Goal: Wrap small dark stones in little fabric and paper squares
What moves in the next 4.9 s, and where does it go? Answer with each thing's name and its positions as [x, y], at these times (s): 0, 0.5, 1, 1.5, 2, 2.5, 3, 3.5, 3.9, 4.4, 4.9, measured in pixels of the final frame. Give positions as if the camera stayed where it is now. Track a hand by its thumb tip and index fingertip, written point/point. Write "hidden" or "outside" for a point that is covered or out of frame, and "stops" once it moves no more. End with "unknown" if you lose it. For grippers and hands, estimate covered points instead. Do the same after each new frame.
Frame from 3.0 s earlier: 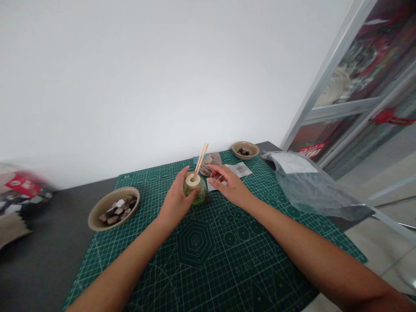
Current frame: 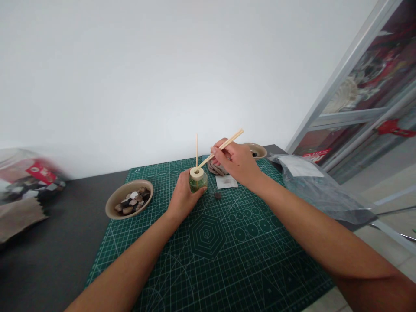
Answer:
pair of wooden chopsticks: [220, 149] [236, 158] [245, 176] [241, 178] stops
left hand: [203, 187]/[196, 169] [198, 183]/[191, 167] [213, 197]/[217, 180] stops
right hand: [213, 150]/[212, 155] [234, 155]/[234, 158] [244, 170]/[243, 175] [240, 172]/[240, 177] stops

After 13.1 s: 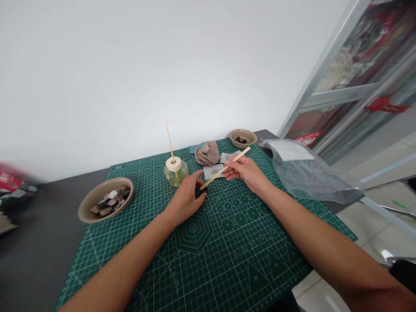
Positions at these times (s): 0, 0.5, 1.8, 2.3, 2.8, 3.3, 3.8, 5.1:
pair of wooden chopsticks: [226, 168] [230, 167] [232, 166] [229, 167] [233, 165] [229, 167] [232, 165] [232, 165]
right hand: [224, 163]/[226, 166] [227, 162]/[229, 165] [229, 161]/[231, 165] [228, 162]/[230, 165] [230, 160]/[232, 163] [228, 161]/[230, 164] [230, 160]/[232, 163] [234, 157]/[235, 161]

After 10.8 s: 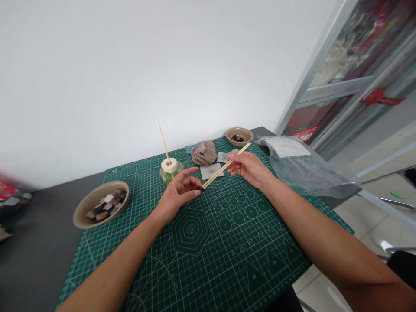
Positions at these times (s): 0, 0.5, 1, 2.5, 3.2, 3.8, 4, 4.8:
small dark stone: [200, 189] [201, 188] [201, 188] [203, 197] [206, 194] [203, 191] [202, 189] [199, 187]
left hand: [201, 191]/[199, 170] [200, 190]/[199, 169] [200, 189]/[198, 170] [203, 189]/[197, 184] [202, 197]/[199, 189] [203, 193]/[200, 177] [202, 192]/[197, 175] [199, 190]/[194, 174]

